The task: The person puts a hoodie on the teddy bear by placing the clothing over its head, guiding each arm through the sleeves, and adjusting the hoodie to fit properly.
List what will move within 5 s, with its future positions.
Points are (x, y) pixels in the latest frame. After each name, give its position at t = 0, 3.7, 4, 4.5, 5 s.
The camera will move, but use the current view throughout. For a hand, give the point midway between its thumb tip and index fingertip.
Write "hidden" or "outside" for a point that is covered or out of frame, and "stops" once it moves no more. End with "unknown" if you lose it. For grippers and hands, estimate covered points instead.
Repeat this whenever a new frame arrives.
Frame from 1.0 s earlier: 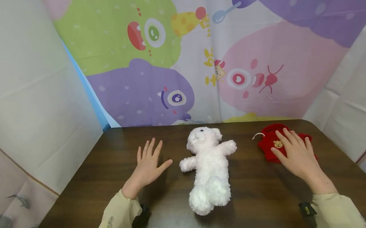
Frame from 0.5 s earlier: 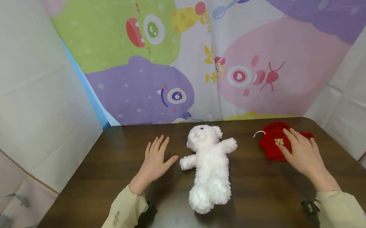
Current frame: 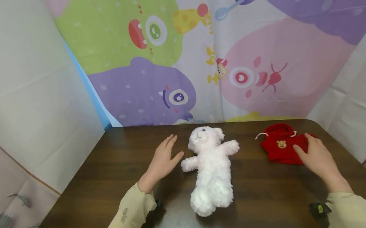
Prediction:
small red hoodie: (285, 144) (228, 132) (215, 129) (207, 131) (208, 135)
left hand: (178, 143) (208, 131) (195, 127) (184, 123) (188, 126)
right hand: (292, 138) (239, 123) (228, 125) (219, 123) (219, 123)

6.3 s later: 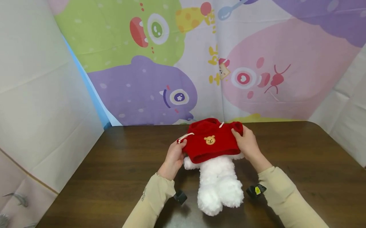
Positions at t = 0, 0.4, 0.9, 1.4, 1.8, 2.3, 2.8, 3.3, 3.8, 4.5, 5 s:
small red hoodie: (212, 141) (213, 141) (213, 146) (215, 149) (214, 149) (214, 148) (215, 146) (216, 136) (209, 118) (206, 124) (205, 128)
left hand: (186, 137) (189, 140) (193, 141) (186, 140) (200, 145) (201, 150) (199, 148) (199, 128) (191, 113) (190, 126) (194, 130)
right hand: (228, 128) (228, 133) (223, 144) (230, 140) (223, 154) (223, 155) (226, 149) (226, 131) (220, 114) (214, 123) (215, 133)

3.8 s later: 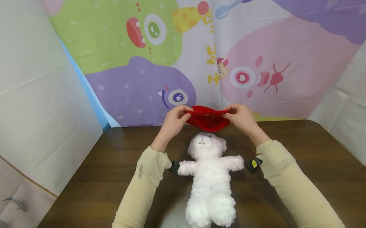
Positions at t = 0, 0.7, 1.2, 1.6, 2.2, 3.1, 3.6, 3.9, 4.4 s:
small red hoodie: (208, 118) (205, 124) (204, 128) (203, 128) (204, 129) (218, 133) (215, 134) stops
left hand: (190, 114) (189, 127) (193, 131) (198, 142) (197, 139) (198, 138) (198, 140) (197, 139) (192, 136)
right hand: (219, 114) (214, 123) (214, 133) (214, 135) (212, 134) (213, 138) (213, 137) stops

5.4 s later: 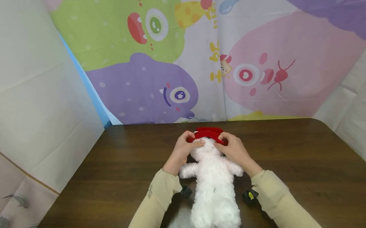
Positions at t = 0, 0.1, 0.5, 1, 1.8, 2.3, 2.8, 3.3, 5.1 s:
white teddy bear: (214, 179) (215, 179) (219, 180) (221, 179) (225, 178) (226, 166) (217, 168) (215, 171) (218, 175)
small red hoodie: (208, 133) (207, 134) (213, 135) (211, 137) (213, 135) (222, 127) (213, 126) (213, 128) (217, 141)
left hand: (197, 139) (197, 139) (203, 142) (202, 145) (200, 138) (204, 142) (201, 139) (203, 138) (197, 129)
right hand: (214, 142) (213, 144) (216, 148) (216, 145) (218, 144) (228, 134) (220, 138) (224, 141) (210, 154)

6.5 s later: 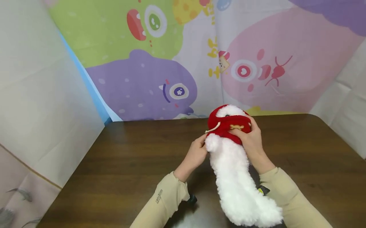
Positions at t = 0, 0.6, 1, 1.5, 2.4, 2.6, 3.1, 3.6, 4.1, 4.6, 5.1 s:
white teddy bear: (230, 163) (221, 175) (209, 176) (209, 178) (204, 174) (203, 173) (203, 171) (204, 171) (202, 176) (203, 177) (203, 174)
small red hoodie: (230, 127) (214, 144) (207, 150) (203, 153) (204, 149) (201, 149) (206, 151) (209, 150) (210, 158) stops
right hand: (229, 121) (216, 134) (217, 141) (214, 142) (215, 142) (212, 146) (221, 133) (222, 131) (216, 139) (215, 140) (216, 136)

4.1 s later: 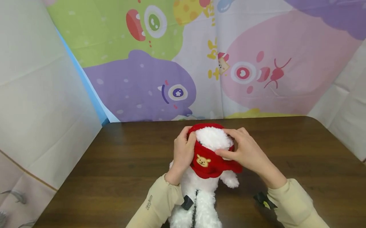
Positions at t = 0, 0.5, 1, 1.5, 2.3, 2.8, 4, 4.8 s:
white teddy bear: (201, 178) (202, 179) (202, 176) (202, 176) (212, 172) (206, 168) (209, 166) (214, 170)
small red hoodie: (209, 160) (209, 161) (210, 158) (208, 155) (210, 141) (203, 138) (207, 139) (212, 139)
left hand: (192, 128) (190, 130) (195, 133) (194, 131) (193, 132) (186, 129) (195, 132) (200, 147)
right hand: (215, 141) (214, 142) (216, 137) (214, 139) (220, 131) (218, 138) (213, 139) (215, 136)

